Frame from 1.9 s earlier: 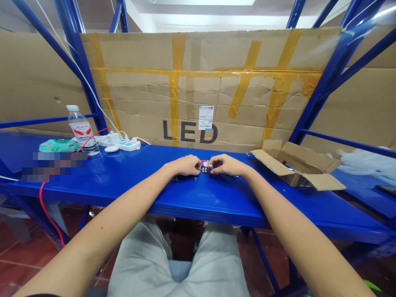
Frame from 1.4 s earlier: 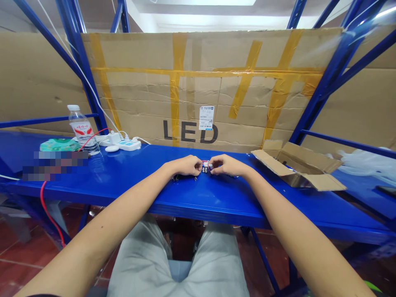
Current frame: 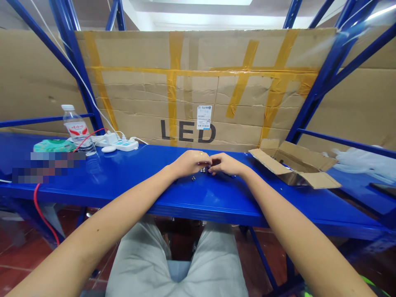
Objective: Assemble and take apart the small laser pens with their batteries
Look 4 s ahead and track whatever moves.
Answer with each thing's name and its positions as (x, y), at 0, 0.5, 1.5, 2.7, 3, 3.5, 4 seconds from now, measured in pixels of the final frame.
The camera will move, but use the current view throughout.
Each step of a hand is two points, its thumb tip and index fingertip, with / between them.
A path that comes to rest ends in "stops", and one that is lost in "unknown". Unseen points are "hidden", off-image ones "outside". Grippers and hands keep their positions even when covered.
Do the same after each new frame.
blue laser pen: (211, 163) (208, 164) (206, 160) stops
left hand: (208, 165)/(211, 169) (192, 175)/(198, 177) (203, 160)/(203, 160) stops
right hand: (210, 172)/(208, 168) (209, 170)/(209, 168) (208, 165)/(204, 165) (209, 159)/(208, 159) (207, 157)/(206, 160) (209, 158)/(206, 161) (208, 161)/(208, 161)

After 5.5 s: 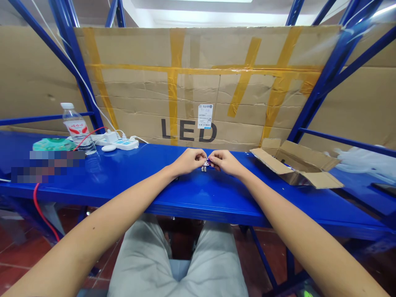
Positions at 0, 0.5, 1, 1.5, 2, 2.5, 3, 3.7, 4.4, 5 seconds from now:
blue laser pen: (209, 160) (209, 154) (200, 150) (191, 140) (196, 155) (204, 156) (203, 153) (207, 151) (205, 149) (206, 153)
small laser pen end cap: hidden hidden hidden (221, 169) (217, 152) (206, 156) hidden hidden hidden hidden
left hand: (206, 161)/(206, 162) (214, 168)/(214, 149) (212, 151)/(205, 149) (187, 132)/(199, 142) (202, 152)/(206, 147) (208, 154)/(202, 160) (203, 154)/(198, 159) (208, 156)/(208, 155) (205, 154)/(205, 150) (201, 147)/(200, 154)
right hand: (208, 158)/(211, 163) (208, 148)/(211, 152) (222, 155)/(225, 161) (223, 169)/(224, 169) (216, 154)/(216, 156) (207, 159)/(207, 159) (207, 160)/(200, 157) (211, 155)/(206, 152) (209, 156)/(204, 152) (210, 158)/(210, 158)

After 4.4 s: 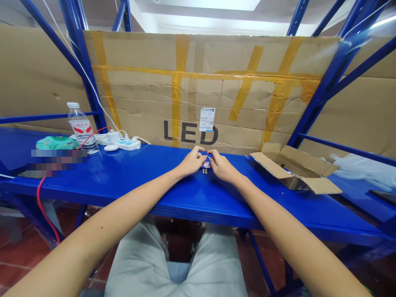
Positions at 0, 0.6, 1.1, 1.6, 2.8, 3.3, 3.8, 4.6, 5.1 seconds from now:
blue laser pen: (206, 152) (208, 155) (208, 160) (208, 160) (210, 163) stops
left hand: (206, 156)/(206, 153) (203, 150)/(202, 157) (209, 156)/(209, 159) (207, 148)/(211, 156) (192, 136)/(205, 150) stops
right hand: (211, 158)/(206, 155) (211, 161)/(211, 161) (207, 162)/(210, 167) (207, 165)/(214, 165) (208, 167)/(218, 167) (208, 168)/(217, 168) (209, 168)/(218, 168) (209, 168)/(207, 171) (209, 168)/(207, 171)

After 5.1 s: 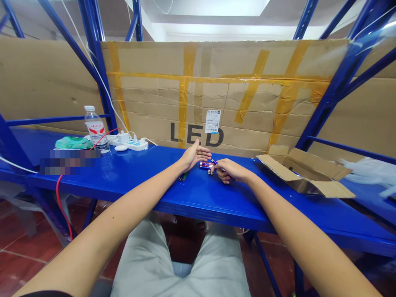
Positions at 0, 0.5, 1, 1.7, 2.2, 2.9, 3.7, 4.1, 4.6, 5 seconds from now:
left hand: (197, 139)/(210, 151) (197, 139)/(209, 151) (197, 139)/(210, 151) (197, 139)/(210, 151) (197, 138)/(209, 150) (196, 138)/(208, 151) (198, 138)/(210, 152) (194, 135)/(212, 148) (216, 161)/(217, 160) (216, 166)/(216, 164)
right hand: (215, 168)/(212, 171) (215, 164)/(217, 168) (214, 165)/(215, 169) (213, 164)/(217, 168) (214, 167)/(215, 171) (213, 169)/(213, 173) (213, 164)/(216, 169) (211, 168)/(213, 173) (211, 164)/(216, 169) (214, 157)/(216, 169)

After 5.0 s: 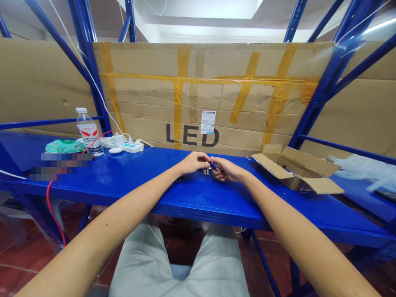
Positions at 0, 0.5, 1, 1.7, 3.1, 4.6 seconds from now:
blue laser pen: (213, 166) (214, 168) (207, 162) (204, 162) (205, 160) (210, 157)
left hand: (212, 166)/(212, 164) (213, 171)/(214, 168) (208, 161)/(212, 160) (209, 154)/(209, 159) (208, 156)/(210, 155) (216, 163)/(212, 167)
right hand: (209, 157)/(212, 169) (207, 156)/(212, 170) (217, 174)/(210, 165) (213, 165)/(214, 158) (213, 153)/(210, 152) (209, 157)/(212, 155)

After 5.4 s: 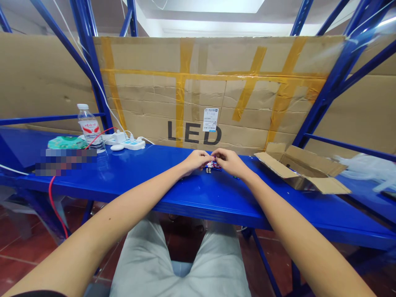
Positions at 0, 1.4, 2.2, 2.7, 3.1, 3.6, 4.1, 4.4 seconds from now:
right hand: (216, 159)/(211, 158) (219, 161)/(215, 164) (218, 163)/(218, 167) (217, 163)/(217, 166) (216, 161)/(218, 165) (215, 162)/(218, 166) (215, 160)/(218, 164) (215, 161)/(213, 163)

